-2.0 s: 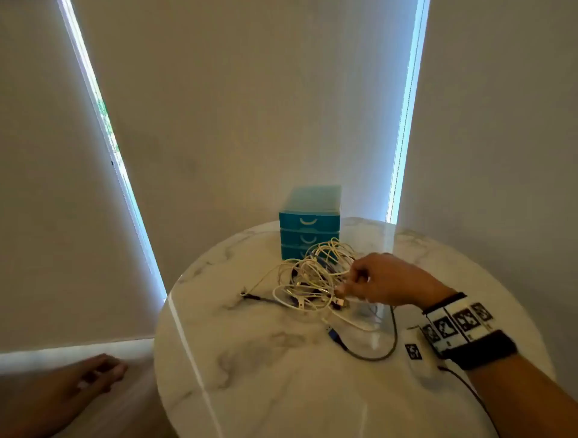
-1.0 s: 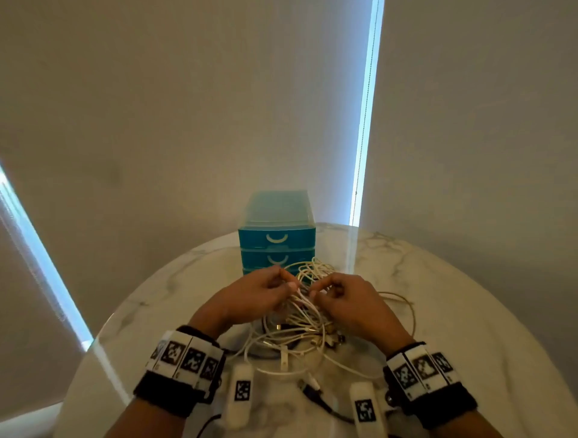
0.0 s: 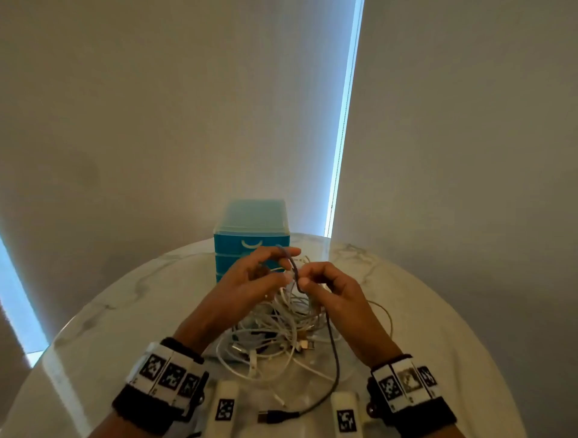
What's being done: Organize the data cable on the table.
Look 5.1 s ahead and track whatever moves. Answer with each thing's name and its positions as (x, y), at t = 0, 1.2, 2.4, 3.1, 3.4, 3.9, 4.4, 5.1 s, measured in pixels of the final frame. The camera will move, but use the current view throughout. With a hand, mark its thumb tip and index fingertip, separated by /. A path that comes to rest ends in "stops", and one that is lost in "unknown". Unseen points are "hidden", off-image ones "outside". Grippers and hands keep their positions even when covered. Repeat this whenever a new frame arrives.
dark braided multi-plug cable: (298, 280) (308, 219) (285, 280) (289, 332) (276, 341) (292, 320) (346, 298) (189, 393)
tangle of white cables: (278, 330) (284, 329) (275, 339) (281, 326) (284, 326) (270, 340) (281, 331) (267, 341)
left hand: (286, 276)/(297, 253) (283, 288)/(294, 280) (286, 274)/(300, 274) (255, 307)/(264, 287) (252, 306)/(256, 293) (262, 263)/(263, 248) (280, 278)/(286, 259) (242, 235)/(254, 229)
right hand: (306, 280)/(302, 276) (346, 248)/(342, 247) (349, 252)/(332, 252) (398, 243)/(381, 254) (384, 242)/(358, 251) (314, 264)/(320, 245) (328, 249)/(322, 243) (286, 282)/(289, 268)

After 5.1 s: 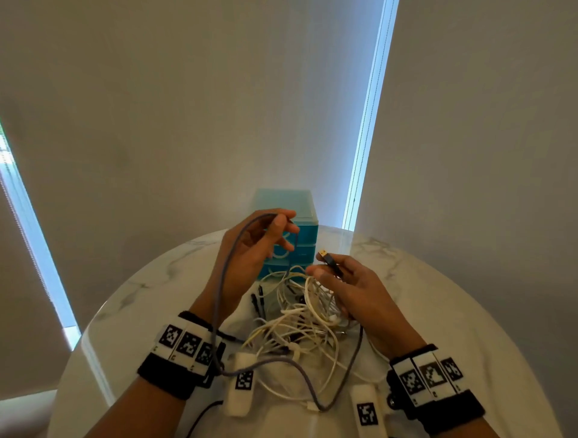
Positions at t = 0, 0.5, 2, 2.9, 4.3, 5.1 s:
dark braided multi-plug cable: (230, 366) (258, 312) (286, 345) (335, 375) (339, 311) (328, 236)
tangle of white cables: (298, 325) (307, 332) (304, 328) (311, 320) (311, 337) (311, 337)
left hand: (279, 220)/(290, 215) (290, 241)/(293, 232) (292, 235)/(300, 225) (274, 253)/(276, 261) (287, 228)/(290, 229) (284, 258)/(282, 286)
right hand: (319, 269)/(321, 255) (333, 246)/(329, 246) (308, 258)/(315, 244) (380, 228)/(372, 227) (355, 245)/(344, 224) (340, 225)/(331, 232)

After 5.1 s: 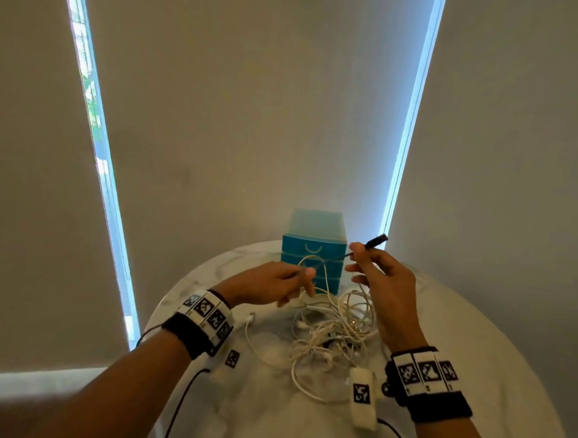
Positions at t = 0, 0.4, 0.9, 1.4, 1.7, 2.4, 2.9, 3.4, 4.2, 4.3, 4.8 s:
dark braided multi-plug cable: (352, 254) (300, 261) (179, 352) (173, 359) (173, 359) (179, 353) (173, 361) (177, 355) (177, 346) stops
tangle of white cables: (330, 334) (330, 334) (327, 337) (325, 357) (321, 326) (327, 310) (322, 311) (328, 305) stops
left hand: (315, 268)/(312, 293) (299, 256)/(300, 271) (295, 229)/(310, 242) (291, 240)/(306, 251) (286, 237)/(303, 247) (317, 259)/(318, 258) (320, 269)/(319, 278) (327, 272)/(323, 265) (320, 274)/(327, 264) (322, 272)/(326, 266) (319, 262)/(320, 263)
right hand: (363, 245)/(355, 251) (354, 263)/(363, 261) (332, 289)/(331, 286) (296, 329)/(295, 315) (299, 281)/(308, 274) (348, 240)/(350, 235) (331, 292)/(338, 273) (341, 271)/(342, 270) (371, 252)/(366, 255) (376, 249)/(366, 248) (367, 248)/(365, 249)

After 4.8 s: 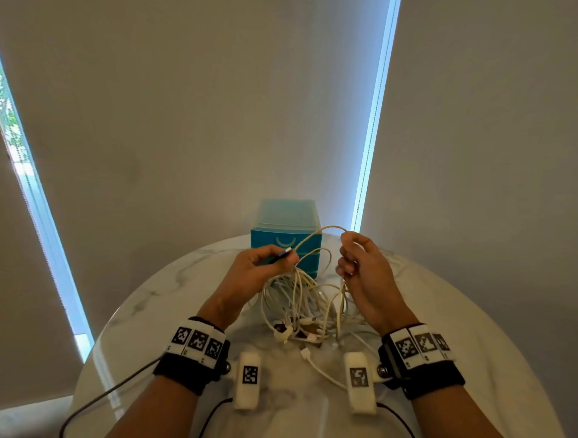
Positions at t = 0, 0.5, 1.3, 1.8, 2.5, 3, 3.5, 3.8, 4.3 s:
dark braided multi-plug cable: (125, 381) (125, 379) (122, 382) (118, 386) (102, 386) (118, 376) (93, 394) (102, 385) (144, 368)
tangle of white cables: (303, 305) (297, 304) (300, 305) (311, 311) (303, 311) (303, 322) (301, 326) (305, 329) (322, 315)
white USB cable with black tie: (330, 227) (314, 243) (328, 218) (272, 274) (282, 265) (305, 240) (255, 202) (280, 181) (381, 230)
left hand: (293, 257)/(294, 258) (282, 242)/(287, 258) (249, 230)/(285, 241) (249, 232)/(285, 240) (231, 212)/(222, 221) (293, 238)/(291, 246) (194, 206)/(205, 212) (226, 209)/(232, 213) (325, 301)/(324, 281)
right hand: (345, 237)/(343, 238) (311, 255)/(319, 229) (334, 222)/(327, 224) (279, 280)/(278, 287) (317, 257)/(326, 259) (323, 251)/(319, 236) (323, 259)/(324, 264) (339, 244)/(337, 242) (400, 220)/(394, 218)

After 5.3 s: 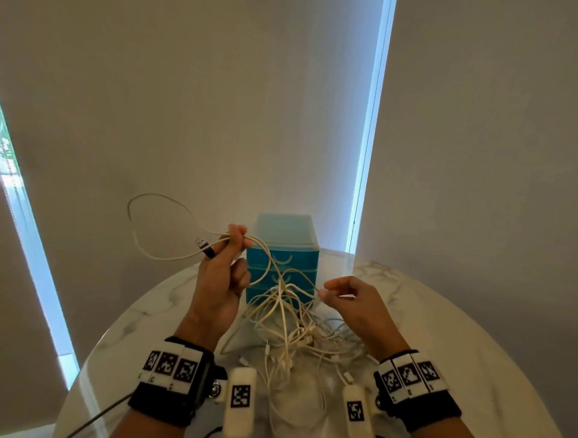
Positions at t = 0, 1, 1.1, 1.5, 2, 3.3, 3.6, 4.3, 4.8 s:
dark braided multi-plug cable: (107, 410) (109, 406) (111, 404) (108, 404) (115, 396) (76, 422) (221, 253) (78, 391) (251, 250)
tangle of white cables: (291, 327) (309, 351) (310, 357) (301, 356) (298, 356) (307, 354) (300, 366) stops
white USB cable with black tie: (212, 235) (257, 227) (251, 224) (287, 274) (318, 361) (339, 336) (307, 249) (362, 229) (361, 265)
left hand: (235, 231)/(247, 232) (310, 298)/(306, 274) (314, 292)/(311, 280) (287, 279)/(279, 292) (305, 289)/(306, 283) (256, 301)/(269, 263) (226, 272)/(236, 260) (306, 263)/(300, 258) (270, 259)/(259, 257)
right hand: (322, 289)/(328, 286) (344, 244)/(333, 245) (340, 244)/(330, 240) (357, 249)/(344, 254) (361, 249)/(338, 251) (395, 241)/(382, 231) (401, 212)/(383, 207) (353, 173)/(339, 167) (371, 227)/(365, 217)

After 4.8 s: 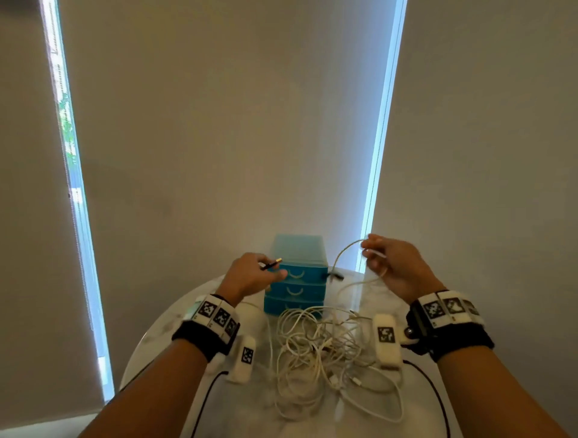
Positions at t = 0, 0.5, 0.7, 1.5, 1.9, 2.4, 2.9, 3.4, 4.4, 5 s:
dark braided multi-plug cable: (270, 265) (224, 185) (225, 211) (157, 400) (147, 409) (136, 394) (141, 389) (143, 388) (149, 388) (154, 382)
tangle of white cables: (318, 354) (318, 354) (318, 354) (318, 354) (303, 361) (298, 368) (306, 354) (302, 354) (314, 360) (316, 336)
white USB cable with black tie: (361, 280) (230, 199) (142, 281) (155, 376) (147, 376) (134, 375) (142, 368) (142, 365) (151, 362) (158, 354)
cream-white USB cable: hidden hidden hidden hidden hidden hidden (306, 283) (301, 281) (296, 293) (326, 270)
left hand: (286, 272)/(277, 270) (213, 166)/(243, 188) (216, 199)/(239, 209) (307, 260)/(318, 279) (280, 255)/(284, 285) (263, 262)/(272, 284) (287, 270)/(287, 295) (283, 278)/(283, 291) (275, 260)/(275, 276) (294, 265)/(291, 285)
right hand: (370, 248)/(365, 239) (272, 238)/(266, 226) (285, 232)/(273, 230) (318, 279)/(322, 272) (302, 335)/(306, 331) (291, 350)/(273, 341) (330, 298)/(330, 292) (306, 347)/(315, 349) (295, 304)/(301, 301) (343, 282)/(348, 279)

